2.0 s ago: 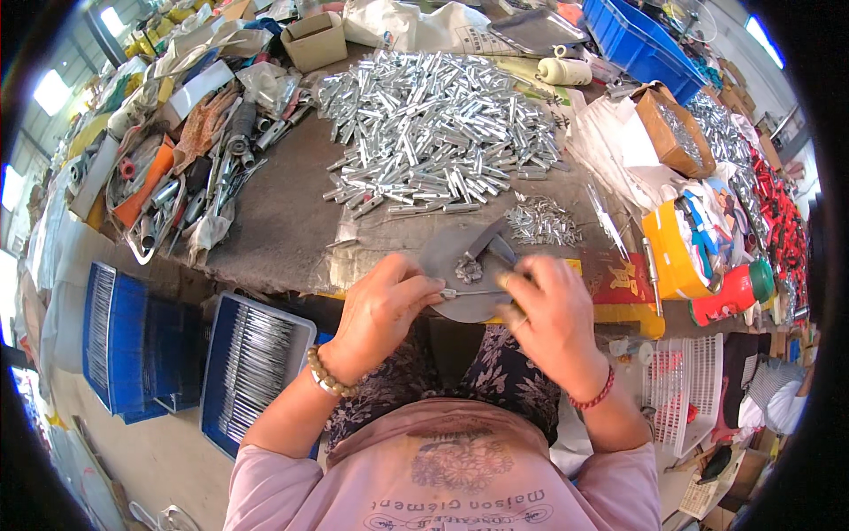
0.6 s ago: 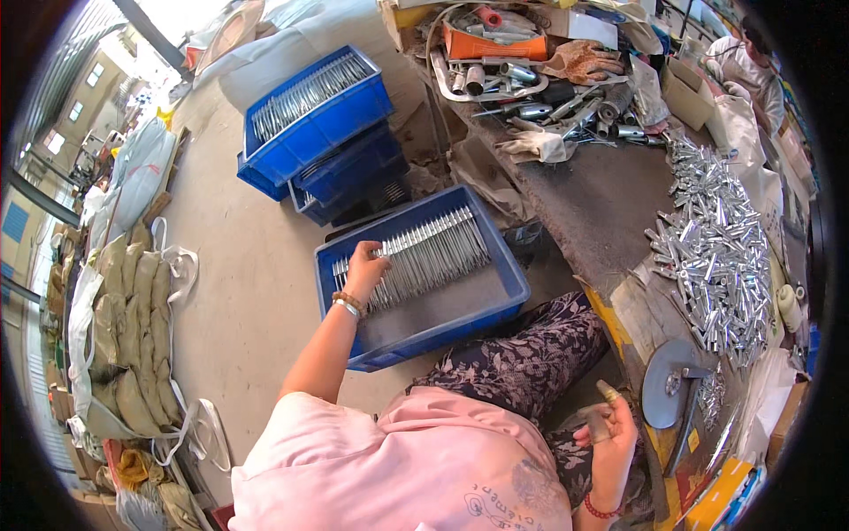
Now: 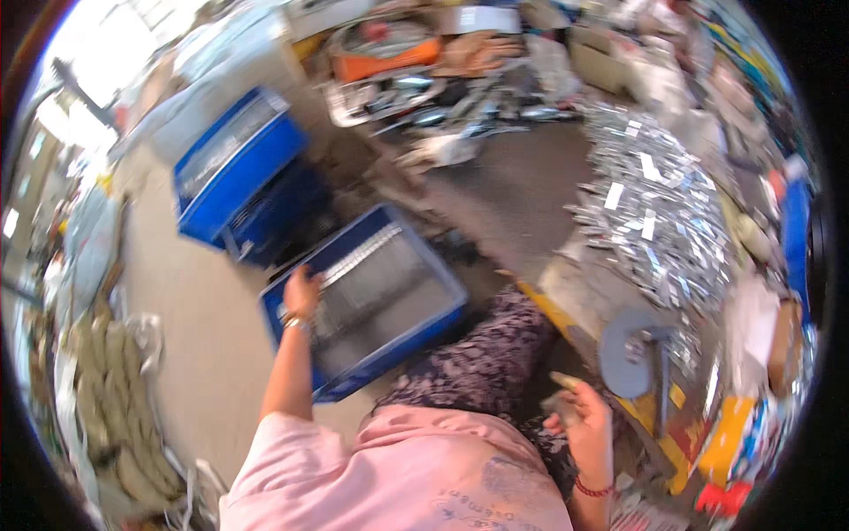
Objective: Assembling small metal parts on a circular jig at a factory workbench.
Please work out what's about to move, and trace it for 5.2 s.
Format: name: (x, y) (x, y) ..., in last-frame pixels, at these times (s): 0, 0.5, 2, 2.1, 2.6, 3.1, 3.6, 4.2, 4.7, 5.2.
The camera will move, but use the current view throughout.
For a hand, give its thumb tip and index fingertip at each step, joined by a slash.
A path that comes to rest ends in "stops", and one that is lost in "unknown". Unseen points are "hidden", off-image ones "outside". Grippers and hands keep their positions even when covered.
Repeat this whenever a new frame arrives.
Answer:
thin metal rod: hidden hidden (684, 397) (685, 396) (615, 363) (608, 361) (610, 365) (613, 370) stops
left hand: (307, 281)/(297, 274) (570, 245)/(571, 236) (584, 345)/(596, 335) (583, 345)/(593, 336) (587, 351)/(595, 338) (582, 351)/(593, 339) (581, 352)/(591, 342) (578, 349)/(588, 341) (582, 351)/(592, 343) (584, 351)/(595, 344)
right hand: (553, 400)/(551, 376) (553, 413)/(556, 384) (687, 409)/(696, 400) (685, 408)/(691, 402) (623, 381)/(625, 383) (617, 384)/(621, 385) (612, 384)/(614, 382) (689, 383)/(694, 378) (685, 377)/(689, 370) (621, 369)/(623, 367)

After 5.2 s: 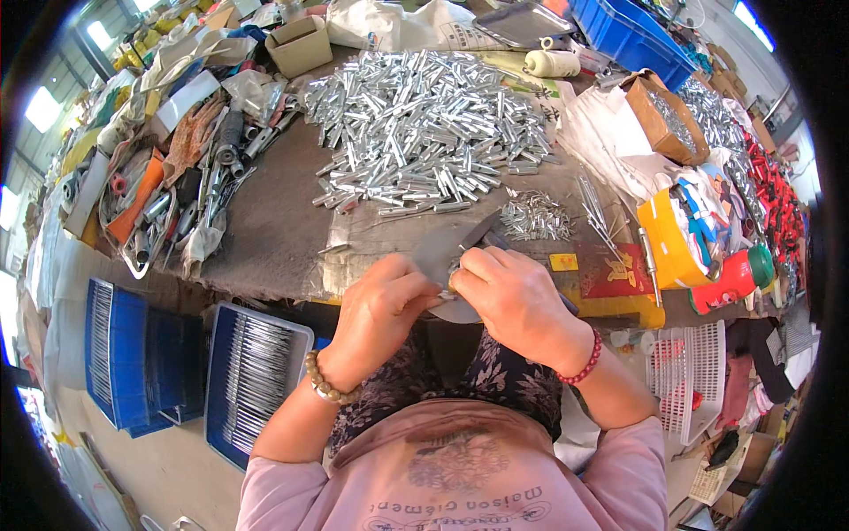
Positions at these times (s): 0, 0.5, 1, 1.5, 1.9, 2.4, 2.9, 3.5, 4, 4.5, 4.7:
dark-handled hammer: (494, 239) (494, 239) (500, 249) (479, 298) (495, 256) (521, 274) stops
silver metal sleeve: (444, 295) (445, 294) (445, 293) (438, 294) (442, 296) (442, 298) (421, 302) (240, 402) (240, 404) hidden hidden
thin metal rod: (481, 293) (482, 292) (482, 292) (498, 295) (481, 293) (464, 330) (438, 348) hidden hidden hidden hidden
left hand: (430, 302)/(431, 290) (429, 299)/(428, 291) (433, 301)/(433, 289) (431, 303)/(429, 289) (430, 303)/(430, 289) (426, 304)/(429, 280) (424, 327)/(399, 283) (253, 396)/(239, 393) (244, 400)/(235, 399) (265, 276)/(260, 270) (343, 222)/(334, 213)
right hand: (472, 293)/(470, 292) (460, 300)/(466, 298) (526, 278)/(513, 245) (508, 328)/(483, 297) (520, 290)/(507, 255) (477, 354)/(479, 336) (448, 378)/(443, 355) (423, 355)/(415, 322) (429, 352)/(418, 322) (440, 364)/(422, 340) (454, 364)/(436, 342)

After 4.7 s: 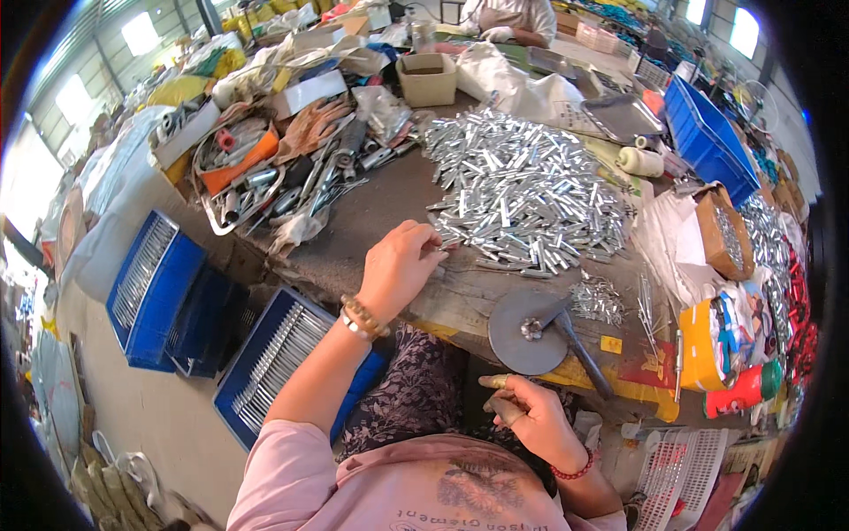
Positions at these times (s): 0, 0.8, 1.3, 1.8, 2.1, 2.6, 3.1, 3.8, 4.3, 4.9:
silver metal sleeve: hidden (450, 250) (504, 352) (502, 369) (494, 354) (473, 319) (433, 264) hidden hidden hidden
left hand: (436, 255)/(431, 246) (441, 262)/(435, 248) (494, 367)/(504, 346) (503, 383)/(500, 363) (496, 368)/(493, 336) (468, 320)/(470, 310) (446, 264)/(441, 260) (427, 252)/(422, 244) (434, 254)/(426, 245) (435, 259)/(428, 254)
right hand: (495, 406)/(485, 383) (510, 416)/(505, 390) (506, 381)/(501, 368) (515, 397)/(518, 393) (509, 400)/(514, 382) (668, 387)/(669, 381) (567, 407)/(572, 399) (564, 387)/(564, 383) (591, 388)/(586, 389) (609, 382)/(603, 375)

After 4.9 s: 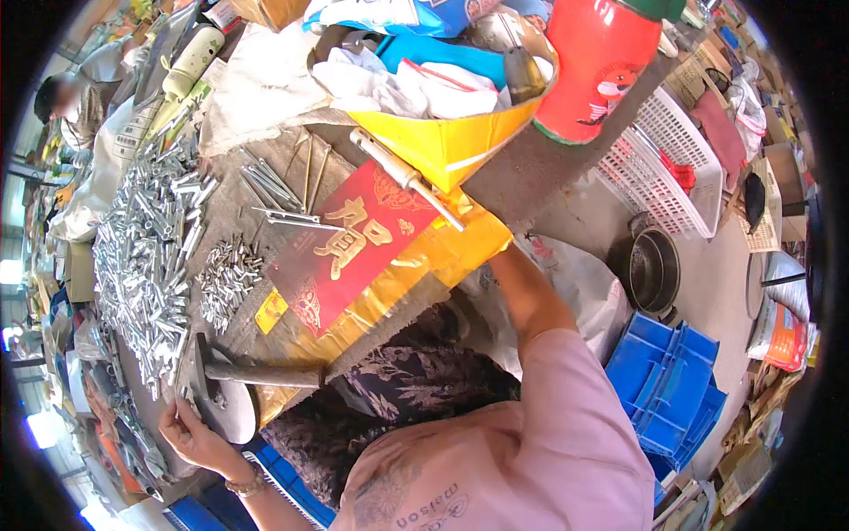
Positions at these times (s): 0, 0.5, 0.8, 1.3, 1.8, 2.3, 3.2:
right hand: (456, 198)/(446, 198) (502, 206)/(472, 206) (503, 226)/(475, 227) (491, 235)/(470, 232) (489, 241)/(474, 230) (493, 237)/(479, 230) (464, 179)/(447, 176)

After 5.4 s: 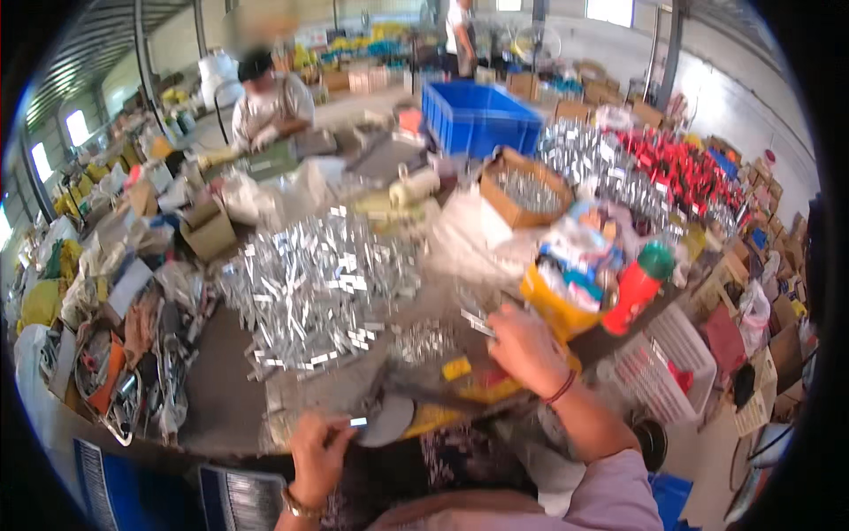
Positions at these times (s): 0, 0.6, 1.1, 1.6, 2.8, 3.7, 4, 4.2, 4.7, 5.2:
thin metal rod: hidden (480, 332) (498, 340) (457, 346) (379, 423) (395, 420) (399, 420) (400, 418) (384, 423) (385, 422)
left hand: (349, 429)/(344, 423) (360, 430)/(354, 420) (367, 430)/(358, 425) (368, 427)/(360, 423) (359, 435)/(354, 424) (359, 439)/(353, 430) (361, 439)/(355, 430) stops
right hand: (499, 337)/(501, 331) (497, 344)/(496, 331) (520, 346)/(516, 341) (475, 362)/(462, 353) (403, 425)/(396, 421) (462, 355)/(462, 346) (457, 351)/(458, 343) (425, 384)/(415, 377) (381, 418)/(361, 395) (379, 423)/(359, 411)

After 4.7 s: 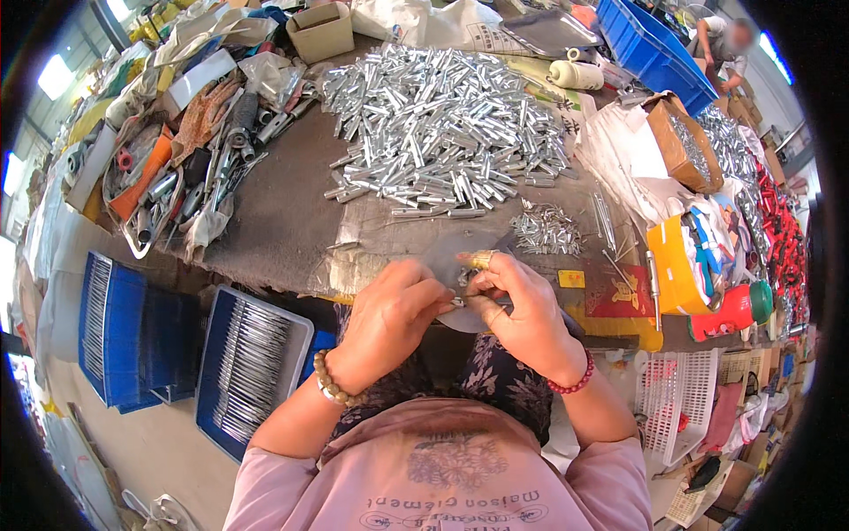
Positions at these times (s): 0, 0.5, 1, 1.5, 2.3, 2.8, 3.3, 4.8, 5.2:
dark-handled hammer: (531, 276) (531, 276) (531, 276) (509, 279) (513, 290) (510, 271) (522, 277) stops
thin metal rod: (472, 303) (473, 302) (475, 301) (484, 300) (486, 307) (485, 301) (466, 341) hidden hidden
left hand: (443, 309)/(441, 297) (443, 306)/(438, 297) (442, 302)/(438, 292) (441, 304)/(439, 292) (438, 306)/(438, 293) (436, 311)/(436, 296) (432, 312)/(431, 280) (234, 386)/(224, 384) (246, 271)/(239, 263)
right hand: (473, 296)/(468, 260) (470, 300)/(459, 278) (482, 304)/(473, 272) (530, 318)/(521, 282) (534, 332)/(519, 300) (524, 315)/(512, 277) (472, 365)/(477, 347) (505, 304)/(502, 286) (479, 325)/(468, 308)

